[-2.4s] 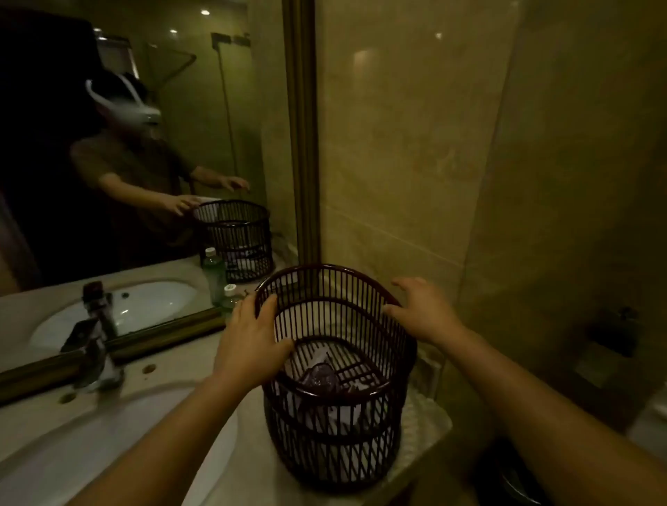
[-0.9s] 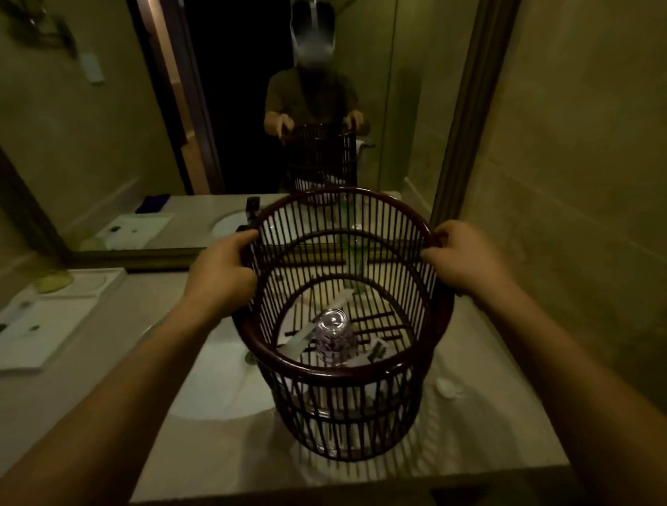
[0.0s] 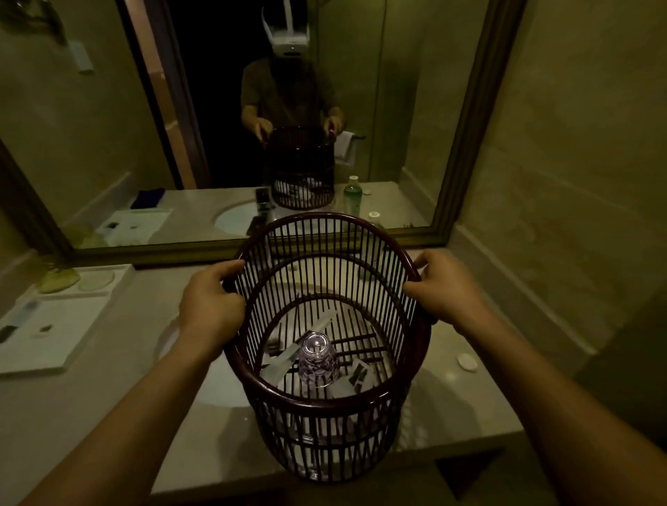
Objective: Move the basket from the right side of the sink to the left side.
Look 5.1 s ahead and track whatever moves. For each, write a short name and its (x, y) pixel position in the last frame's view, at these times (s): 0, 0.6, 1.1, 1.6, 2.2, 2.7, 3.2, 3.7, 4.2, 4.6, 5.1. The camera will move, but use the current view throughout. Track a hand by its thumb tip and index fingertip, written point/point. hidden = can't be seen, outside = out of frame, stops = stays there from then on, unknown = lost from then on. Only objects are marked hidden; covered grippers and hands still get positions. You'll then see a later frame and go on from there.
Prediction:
dark red slatted basket: (327, 342) (397, 336) (391, 336) (394, 334) (397, 334) (399, 334) (364, 331) (191, 362) outside outside outside
small round white container: (468, 362) (468, 362) (477, 308) (489, 238) (225, 342) (11, 427) stops
left hand: (237, 296)/(242, 256) (316, 293)/(320, 256) (316, 293)/(319, 258) (315, 290)/(316, 253) (318, 295)/(324, 269) (320, 293)/(324, 270) (268, 298)/(280, 269) (53, 332)/(68, 294) outside outside outside
right hand: (405, 284)/(410, 270) (466, 280)/(471, 276) (461, 361)/(467, 351) (474, 242)/(477, 227) (402, 345)/(387, 333) (452, 257)/(457, 247) (419, 252)/(417, 257) (281, 252)/(283, 254) (110, 285)/(121, 279) (57, 320)/(83, 309) outside/(33, 321)

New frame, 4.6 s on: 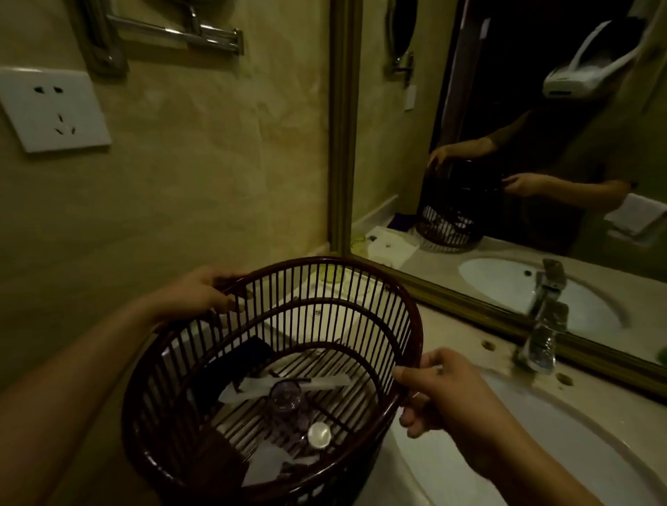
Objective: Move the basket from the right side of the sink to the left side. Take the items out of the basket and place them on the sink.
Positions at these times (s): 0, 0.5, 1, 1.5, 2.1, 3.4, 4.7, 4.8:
dark red slatted basket: (278, 388) (247, 357) (243, 349) (252, 356) (258, 348) (267, 313) (255, 349) (253, 349)
translucent purple cup: (289, 405) (289, 405) (289, 405) (253, 367) (261, 296) (364, 276) (333, 256) (333, 256)
left hand: (225, 307)/(251, 278) (196, 290)/(224, 259) (213, 284)/(235, 259) (245, 274)/(241, 239) (253, 268)/(246, 237) (259, 276)/(237, 252) (256, 281)/(242, 243) (256, 279)/(242, 243)
right hand: (394, 367)/(408, 361) (341, 346)/(358, 342) (323, 306)/(337, 293) (265, 371)/(239, 360) (281, 308)/(263, 285) (358, 270)/(363, 267) (280, 332)/(287, 326) (280, 343)/(281, 335)

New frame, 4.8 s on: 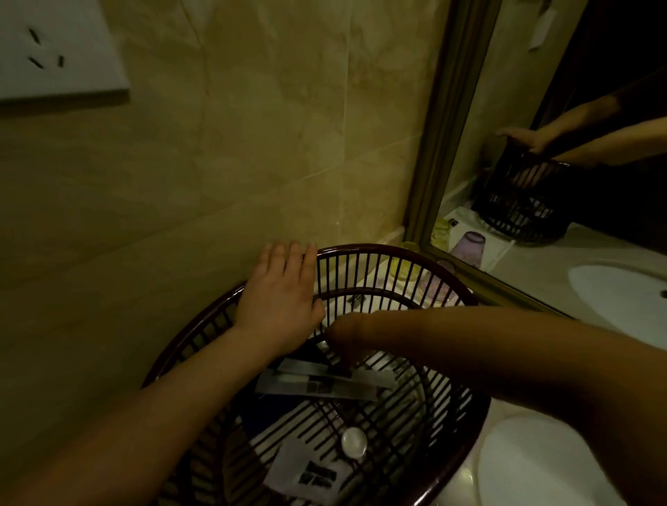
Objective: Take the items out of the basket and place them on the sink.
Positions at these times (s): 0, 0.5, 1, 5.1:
narrow white toiletry packet: (336, 372) (329, 370) (338, 335) (372, 304)
left hand: (324, 294)/(309, 240) (324, 292)/(309, 239) (323, 277)/(313, 236) (311, 286)/(313, 236)
right hand: (343, 365)/(343, 350) (335, 366)/(330, 359) (372, 317)/(367, 319) (327, 381)/(332, 366)

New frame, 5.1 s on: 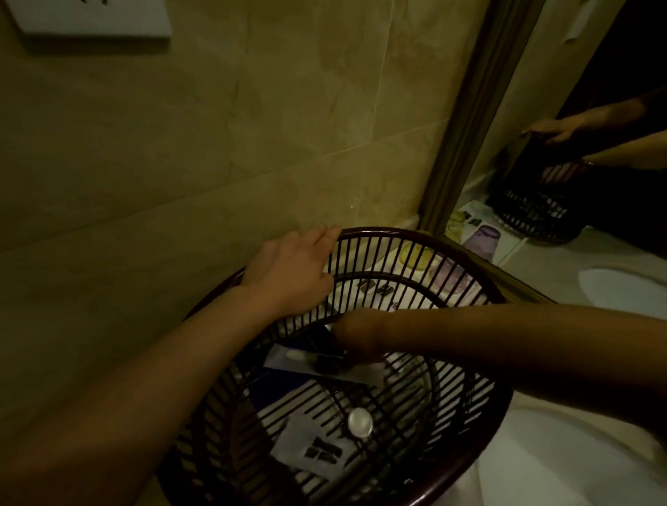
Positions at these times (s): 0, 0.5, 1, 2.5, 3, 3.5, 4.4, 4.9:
dark red slatted basket: (333, 381) (340, 377) (340, 378) (338, 361) (336, 359) (335, 363) hidden hidden
long white toothbrush packet: (325, 365) (333, 361) (341, 356) hidden hidden (396, 311) stops
left hand: (332, 266)/(337, 215) (330, 264)/(337, 215) (331, 261)/(338, 214) (326, 279)/(340, 214) stops

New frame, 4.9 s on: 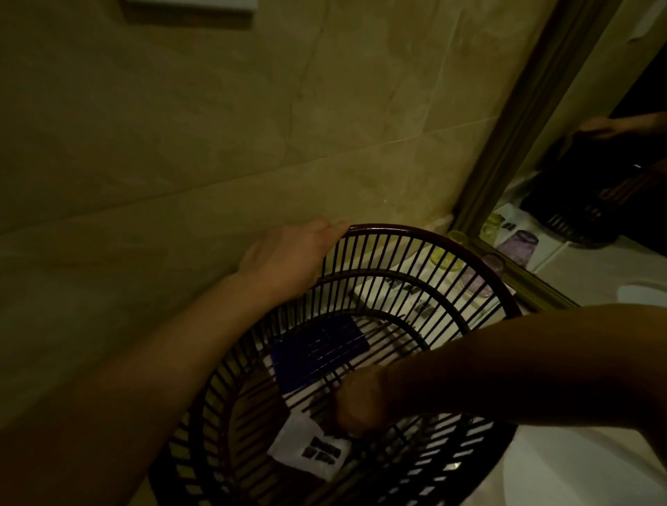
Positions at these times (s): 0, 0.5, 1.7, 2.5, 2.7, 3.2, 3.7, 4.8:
dark red slatted basket: hidden (332, 376) (338, 363) (332, 383) (337, 385) (347, 384) (349, 386) (324, 363)
square white sachet with dark print: (311, 447) (311, 447) (311, 447) (311, 447) (311, 447) (311, 447) (314, 440) (496, 274)

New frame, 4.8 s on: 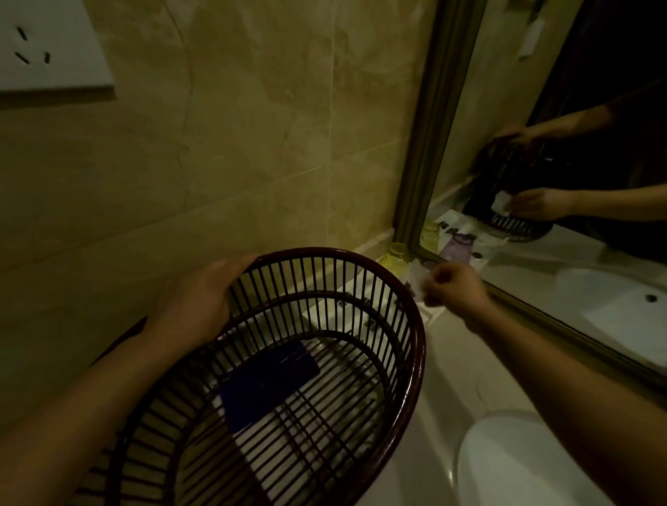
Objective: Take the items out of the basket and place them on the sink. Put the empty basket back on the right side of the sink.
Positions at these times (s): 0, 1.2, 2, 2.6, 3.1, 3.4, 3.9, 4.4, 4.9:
dark red slatted basket: (255, 394) (259, 394) (250, 404) (292, 416) outside outside hidden hidden hidden
square white sachet with dark print: (419, 280) (387, 340) hidden hidden hidden hidden hidden hidden hidden
left hand: (211, 292)/(255, 250) (238, 296)/(262, 243) (151, 341)/(172, 292) (189, 307)/(215, 259) (250, 323)/(287, 281) (369, 408)/(447, 363) unknown
right hand: (427, 283)/(425, 283) (416, 283)/(411, 298) (402, 300)/(391, 284) (488, 305)/(469, 283) outside unknown

